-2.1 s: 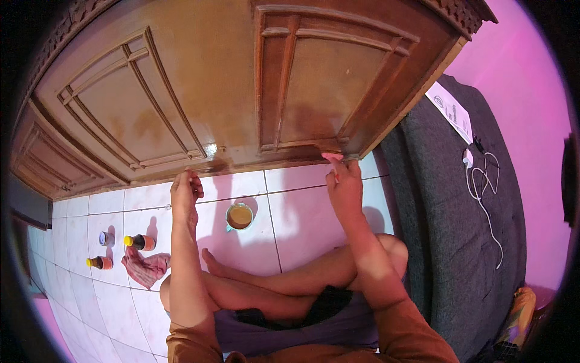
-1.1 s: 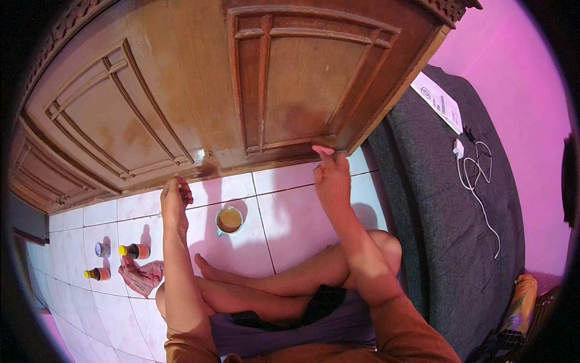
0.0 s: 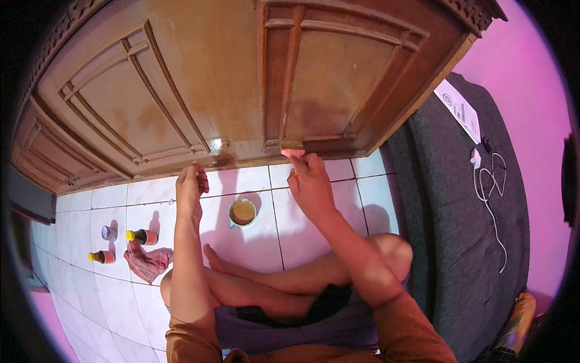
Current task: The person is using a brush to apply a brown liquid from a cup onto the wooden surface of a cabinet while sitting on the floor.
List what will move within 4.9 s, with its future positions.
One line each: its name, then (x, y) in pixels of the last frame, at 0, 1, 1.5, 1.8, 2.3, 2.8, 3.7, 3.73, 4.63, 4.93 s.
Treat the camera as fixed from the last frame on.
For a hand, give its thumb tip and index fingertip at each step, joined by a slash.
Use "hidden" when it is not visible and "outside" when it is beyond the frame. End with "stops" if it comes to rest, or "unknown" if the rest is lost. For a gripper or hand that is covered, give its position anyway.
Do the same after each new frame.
pink-handled paintbrush: (293, 153) (310, 153) (328, 147) (339, 146) (342, 151) (342, 151) (320, 149) (320, 147) (316, 148) (314, 127)
right hand: (296, 174)/(290, 154) (312, 175)/(308, 156) (336, 167)/(327, 147) (347, 165)/(338, 146) (350, 167)/(342, 149) (350, 166)/(340, 148) (329, 167)/(318, 149) (329, 164)/(318, 146) (324, 170)/(318, 149) (321, 150)/(308, 130)

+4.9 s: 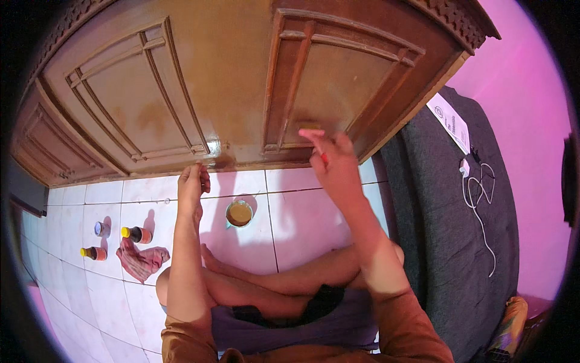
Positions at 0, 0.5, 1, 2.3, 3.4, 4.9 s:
pink-handled paintbrush: (312, 134) (303, 145) (314, 165) (355, 115) (373, 103) (368, 127)
right hand: (318, 156)/(307, 137) (314, 159)/(301, 143) (333, 168)/(326, 163) (375, 131)/(363, 119) (395, 113)/(381, 103) (371, 153)/(377, 135)

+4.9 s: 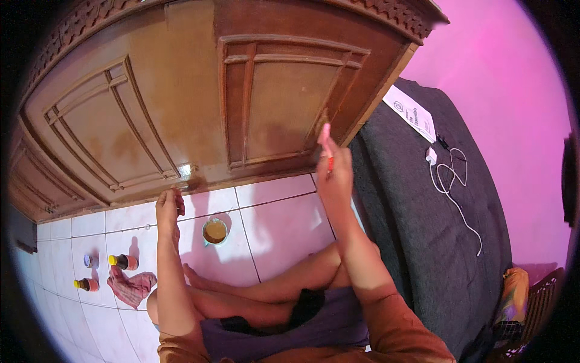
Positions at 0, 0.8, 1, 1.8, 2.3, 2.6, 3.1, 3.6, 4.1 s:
pink-handled paintbrush: (325, 132) (327, 118) (327, 116) (343, 103) (351, 109) (360, 109) (355, 102) (359, 124) (346, 139)
right hand: (331, 157)/(335, 139) (326, 145)/(333, 126) (326, 147)/(333, 123) (337, 131)/(344, 114) (350, 132)/(358, 112) (379, 126)/(373, 120) (368, 119)/(367, 113) (366, 139)/(367, 131) (348, 156)/(351, 147)

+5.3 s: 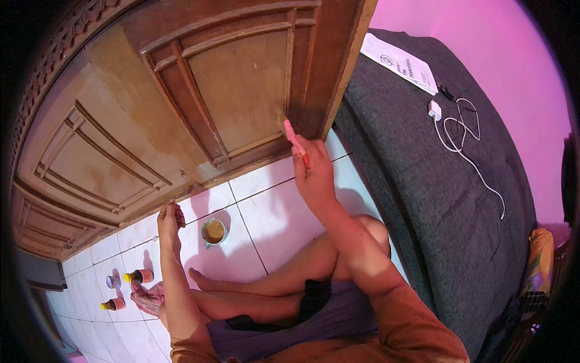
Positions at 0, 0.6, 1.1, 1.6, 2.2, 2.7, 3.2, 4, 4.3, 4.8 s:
pink-handled paintbrush: (290, 132) (301, 133) (304, 137) (310, 138) (293, 145) (305, 144) (303, 144) (295, 122) (288, 142) (299, 69)
left hand: (173, 199)/(177, 208) (172, 200)/(177, 208) (171, 199)/(177, 208) (164, 214)/(172, 226) outside outside outside (236, 287)/(248, 273) (244, 288)/(253, 273) (246, 289)/(251, 272)
right hand: (300, 149)/(302, 136) (305, 151)/(307, 140) (308, 155)/(311, 142) (312, 153)/(315, 143) (299, 160)/(298, 140) (308, 155)/(309, 137) (309, 152)/(311, 146) (303, 137)/(304, 126) (297, 147)/(299, 142) (312, 82)/(315, 73)

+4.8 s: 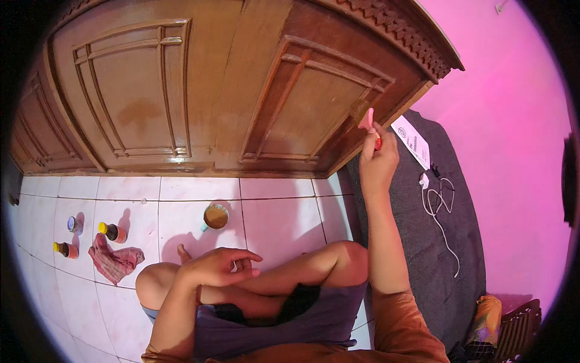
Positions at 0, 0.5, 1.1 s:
pink-handled paintbrush: (367, 120) (351, 141) (374, 114)
right hand: (373, 133)/(374, 128) (354, 153)/(358, 145) (377, 130)/(380, 124)

